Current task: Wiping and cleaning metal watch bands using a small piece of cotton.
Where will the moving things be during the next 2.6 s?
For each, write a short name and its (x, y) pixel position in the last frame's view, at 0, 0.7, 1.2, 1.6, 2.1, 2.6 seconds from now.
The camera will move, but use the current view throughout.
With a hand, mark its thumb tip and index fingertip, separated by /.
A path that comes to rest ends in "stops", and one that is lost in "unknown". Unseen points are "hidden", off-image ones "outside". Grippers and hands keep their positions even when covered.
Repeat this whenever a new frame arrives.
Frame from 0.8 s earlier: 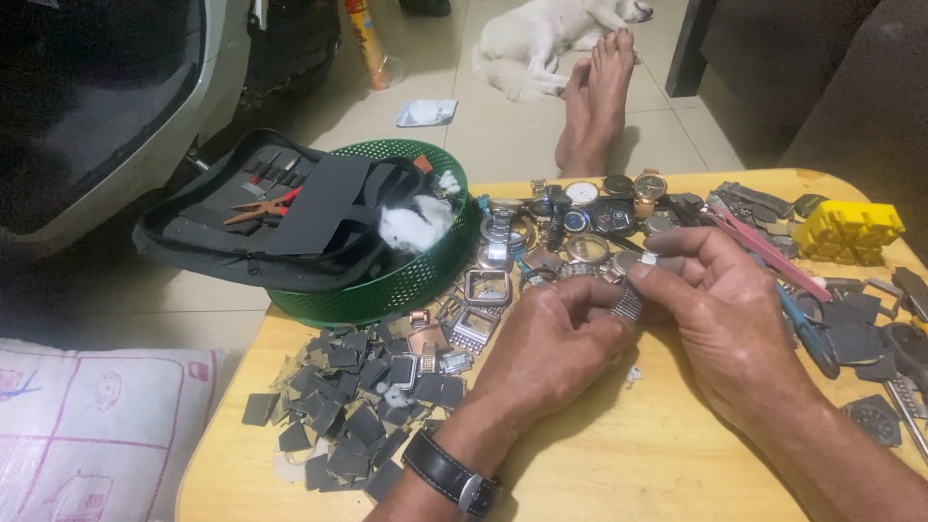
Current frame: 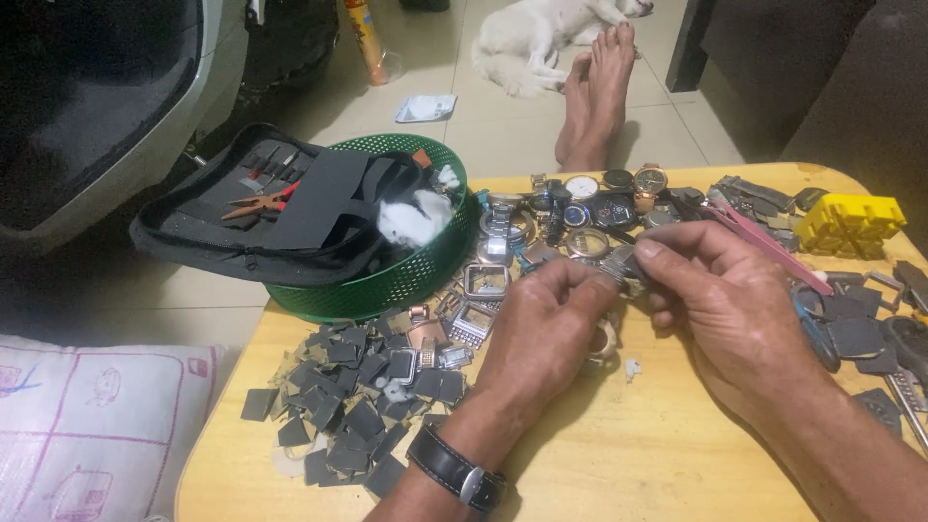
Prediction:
silver metal-band wristwatch: (610, 297) (616, 310) (630, 304) (631, 297) (604, 292) (615, 308)
left hand: (609, 288)/(615, 301) (613, 327)/(625, 257) (616, 333)/(625, 269) (639, 326)/(624, 313) (608, 309)/(623, 281) (611, 332)/(613, 258)
right hand: (653, 260)/(651, 244) (623, 288)/(628, 246) (647, 265)/(650, 239) (647, 261)/(646, 243) (629, 279)/(617, 274) (628, 283)/(634, 257)

